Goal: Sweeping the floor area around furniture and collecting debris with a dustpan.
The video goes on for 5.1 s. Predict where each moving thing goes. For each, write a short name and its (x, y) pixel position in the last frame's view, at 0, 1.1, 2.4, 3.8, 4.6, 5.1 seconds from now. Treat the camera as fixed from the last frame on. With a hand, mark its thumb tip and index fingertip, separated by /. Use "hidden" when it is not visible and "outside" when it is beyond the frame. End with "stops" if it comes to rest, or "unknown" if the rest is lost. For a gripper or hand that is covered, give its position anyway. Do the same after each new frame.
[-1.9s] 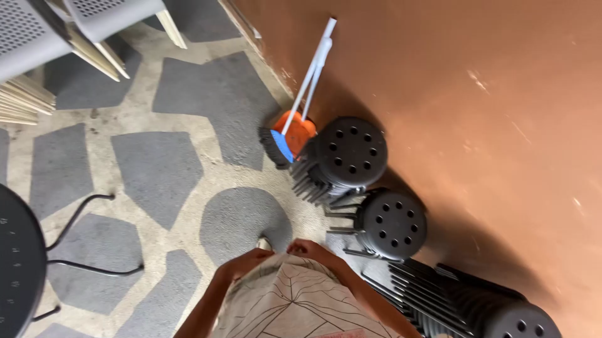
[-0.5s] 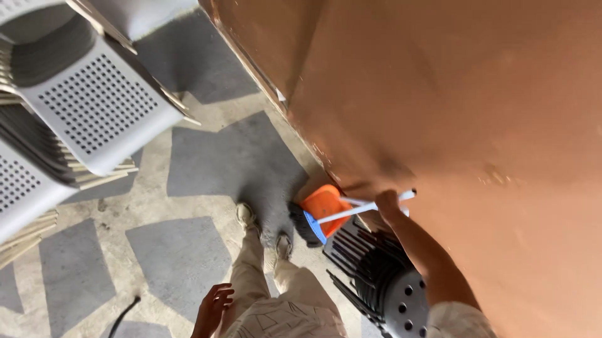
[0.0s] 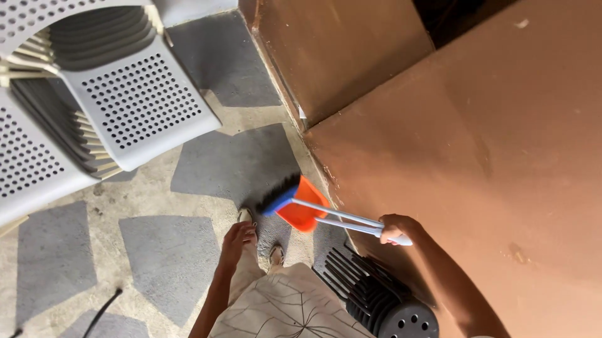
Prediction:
blue broom with grey handle: (281, 200) (249, 148) (245, 159) outside outside (241, 9)
orange long-handled dustpan: (303, 208) (262, 176) (268, 195) (237, 118) (239, 108) (245, 113)
left hand: (248, 224)/(251, 221) (291, 181)/(278, 180) (290, 201)/(288, 201) (251, 183)/(256, 181) (242, 168)/(246, 167) (243, 167)/(250, 163)
right hand: (387, 243)/(382, 233) (281, 209)/(284, 208) (310, 190)/(314, 194) (278, 47)/(270, 40) (299, 82)/(293, 76) (304, 76)/(298, 82)

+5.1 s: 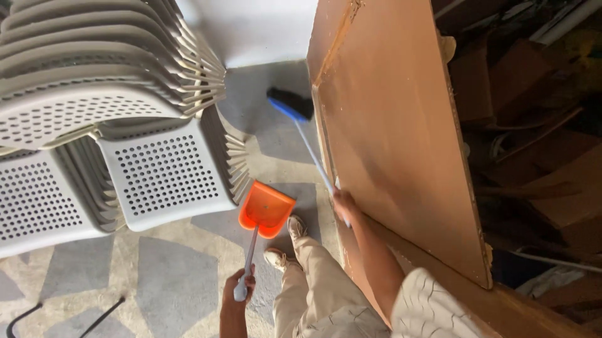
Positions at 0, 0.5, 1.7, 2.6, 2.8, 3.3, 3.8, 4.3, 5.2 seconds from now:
blue broom with grey handle: (290, 110) (286, 101) (290, 131) (286, 133) (283, 169) (281, 159) (289, 196) (293, 143) (295, 188)
orange long-handled dustpan: (265, 210) (268, 214) (270, 219) (258, 235) (253, 228) (246, 235) (240, 261) (235, 243) (236, 249)
left hand: (245, 267)/(254, 264) (249, 259)/(255, 257) (253, 261)/(259, 259) (244, 278)/(250, 275) (236, 273)/(239, 274) (224, 285)/(229, 284) (215, 305)/(222, 304) (215, 285)/(216, 284) (207, 280)/(210, 281)
right hand: (337, 194)/(330, 194) (333, 196)/(331, 190) (335, 212)/(333, 194) (330, 204)/(327, 188) (329, 236)/(328, 221) (340, 281)/(336, 265) (331, 288)/(329, 280) (315, 235)/(317, 219) (341, 331)/(344, 309)

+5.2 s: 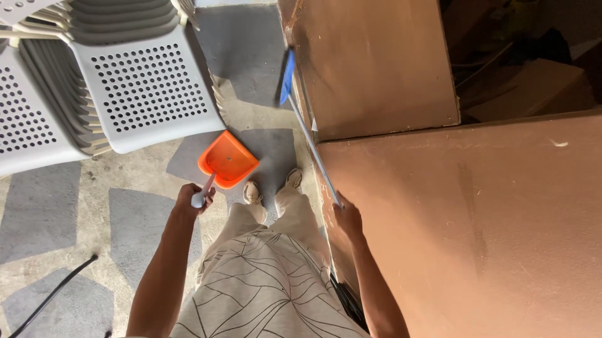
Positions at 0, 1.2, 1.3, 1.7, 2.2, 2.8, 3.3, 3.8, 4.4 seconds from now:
blue broom with grey handle: (287, 81) (255, 128) (248, 133) (189, 176) (239, 140) (163, 190) (289, 141) (221, 155) (292, 164)
orange long-handled dustpan: (227, 161) (210, 176) (210, 176) (210, 179) (182, 190) (177, 193) (216, 169) (227, 165) (239, 159)
left hand: (201, 190)/(203, 192) (189, 203)/(190, 207) (191, 201)/(191, 205) (190, 200)/(195, 201) (169, 227)/(171, 230) (150, 244)/(154, 247) (189, 205)/(189, 208) (223, 186)/(214, 181) (215, 183)/(212, 190)
right hand: (334, 205)/(335, 190) (313, 202)/(311, 189) (301, 200)/(298, 190) (292, 227)/(288, 218) (297, 209)/(297, 199) (288, 233)/(282, 221) (338, 217)/(339, 211) (304, 236)/(302, 225) (333, 252)/(327, 252)

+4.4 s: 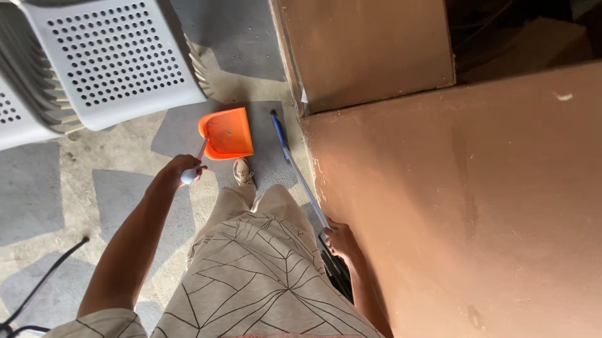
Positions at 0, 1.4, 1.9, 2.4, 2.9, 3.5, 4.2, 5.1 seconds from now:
blue broom with grey handle: (281, 137) (315, 168) (269, 186) (298, 197) (217, 181) (273, 190) (140, 192) (182, 167)
orange long-handled dustpan: (226, 134) (246, 157) (230, 162) (223, 169) (219, 170) (185, 171) (173, 166) (132, 178)
left hand: (202, 160)/(199, 167) (198, 171)/(196, 171) (196, 176)/(195, 176) (194, 172)/(201, 170) (189, 167)/(195, 167) (144, 172)/(144, 172) (132, 166)/(135, 167) (72, 198)/(73, 199)
right hand: (325, 226)/(320, 226) (305, 272)/(308, 259) (261, 287)/(266, 276) (266, 269)/(271, 259) (232, 310)/(237, 296) (247, 258)/(254, 249) (193, 314)/(201, 296) (186, 253)/(194, 244)

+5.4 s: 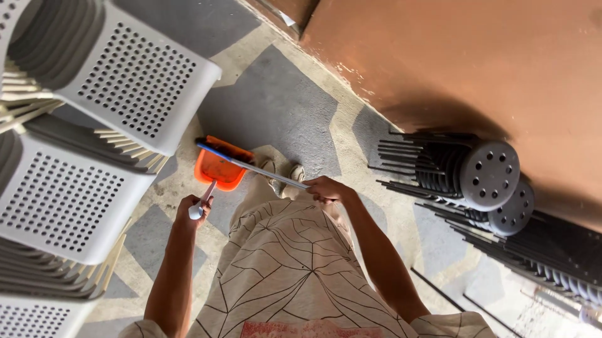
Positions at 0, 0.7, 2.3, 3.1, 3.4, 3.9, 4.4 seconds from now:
blue broom with grey handle: (222, 154) (382, 174) (380, 222) (358, 187) (336, 175) (408, 160) (346, 169)
orange long-handled dustpan: (222, 165) (317, 139) (350, 200) (322, 175) (315, 168) (306, 160) (301, 160)
left hand: (200, 200)/(200, 201) (261, 166)/(261, 164) (323, 175)/(314, 175) (289, 159)/(290, 159) (292, 146)/(292, 147) (266, 152)/(269, 154) (271, 140)/(272, 144)
right hand: (308, 189)/(304, 183) (369, 271)/(371, 263) (366, 303)/(359, 293) (344, 252)/(340, 246) (335, 256)/(330, 250) (379, 229)/(380, 221) (356, 238)/(351, 237)

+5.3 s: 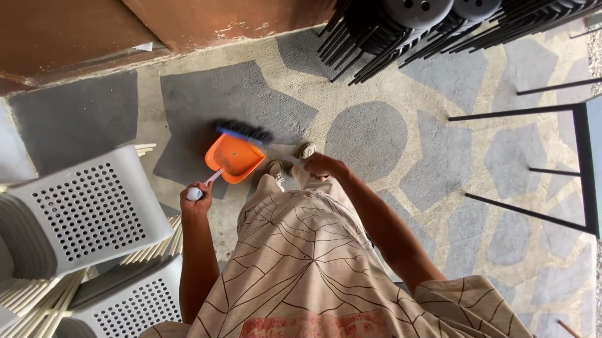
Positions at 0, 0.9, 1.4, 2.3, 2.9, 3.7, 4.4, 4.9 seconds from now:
blue broom with grey handle: (243, 135) (174, 96) (195, 190) (218, 146) (234, 92) (315, 34) (283, 49) (375, 88)
orange long-handled dustpan: (234, 158) (212, 185) (208, 190) (208, 179) (225, 144) (264, 81) (264, 86) (310, 95)
left hand: (196, 182)/(198, 183) (202, 231)/(218, 220) (197, 236)/(211, 224) (186, 218)/(192, 215) (195, 189)/(201, 186) (219, 110)/(227, 111) (217, 110)/(222, 112) (257, 133)/(257, 137)
right hand: (306, 166)/(302, 167) (241, 123)/(239, 119) (270, 158)/(273, 162) (294, 163)/(292, 159) (331, 169)/(327, 167) (328, 115)/(330, 111) (374, 123)/(364, 122) (408, 192)/(405, 186)

